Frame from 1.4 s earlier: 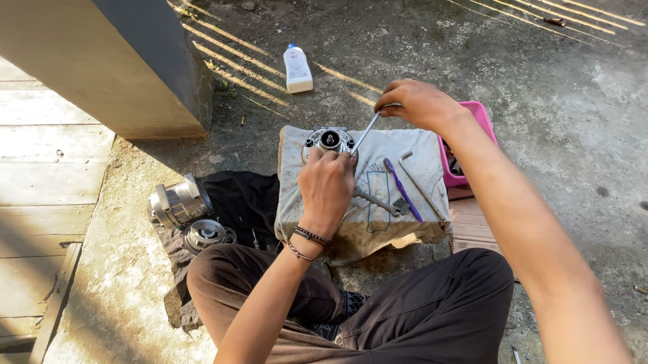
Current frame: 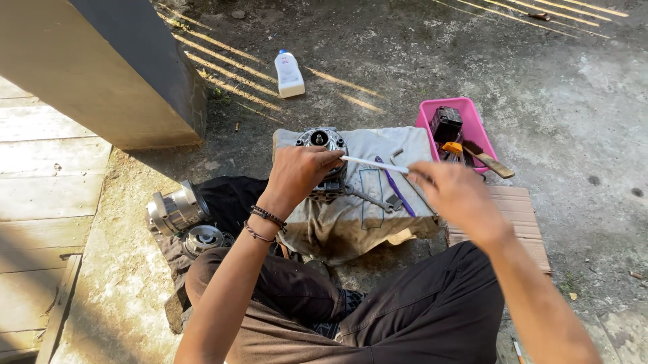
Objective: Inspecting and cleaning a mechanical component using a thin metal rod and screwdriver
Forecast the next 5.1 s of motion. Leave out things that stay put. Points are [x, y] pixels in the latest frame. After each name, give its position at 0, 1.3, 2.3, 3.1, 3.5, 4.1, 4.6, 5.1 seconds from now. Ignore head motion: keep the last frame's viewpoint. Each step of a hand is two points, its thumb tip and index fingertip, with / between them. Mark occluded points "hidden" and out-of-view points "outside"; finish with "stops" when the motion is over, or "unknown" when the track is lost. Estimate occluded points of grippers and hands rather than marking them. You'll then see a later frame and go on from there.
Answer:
L-shaped thin metal rod: [377, 165] [348, 194] [363, 184] [376, 163] [404, 160] [390, 175] [394, 179] [396, 179]
steel wrench: [369, 199] [369, 199] [369, 199] [369, 199] [369, 199] [375, 191] [382, 195] [382, 196]
left hand: [333, 156]/[339, 156] [333, 161]/[336, 157] [320, 218]/[294, 182] [345, 199]/[306, 135] [342, 195]/[301, 132] [339, 190]/[306, 131] [342, 204]/[302, 162] [329, 224]/[304, 185]
right hand: [411, 180]/[409, 176] [356, 231]/[357, 223] [379, 211]/[370, 208] [390, 180]/[384, 181] [396, 179]/[391, 192] [377, 202]/[392, 201] [387, 205]/[402, 206] [389, 209]/[404, 207]

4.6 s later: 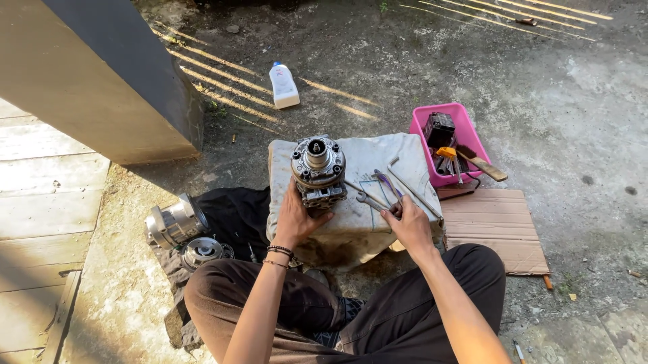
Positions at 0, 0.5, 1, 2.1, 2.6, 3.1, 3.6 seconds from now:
L-shaped thin metal rod: [388, 188] [390, 188] [386, 188] [386, 186] [388, 187] [382, 162] [367, 150]
left hand: [336, 215]/[296, 174] [324, 235]/[299, 197] [323, 216]/[304, 135] [343, 202]/[296, 155] [329, 223]/[276, 176] [323, 222]/[284, 177] [333, 226]/[291, 176]
right hand: [381, 215]/[396, 215] [384, 218]/[399, 216] [379, 221]/[395, 213] [379, 219]/[397, 211] [379, 217]/[396, 211] [332, 208]/[364, 184] [321, 196]/[356, 172]

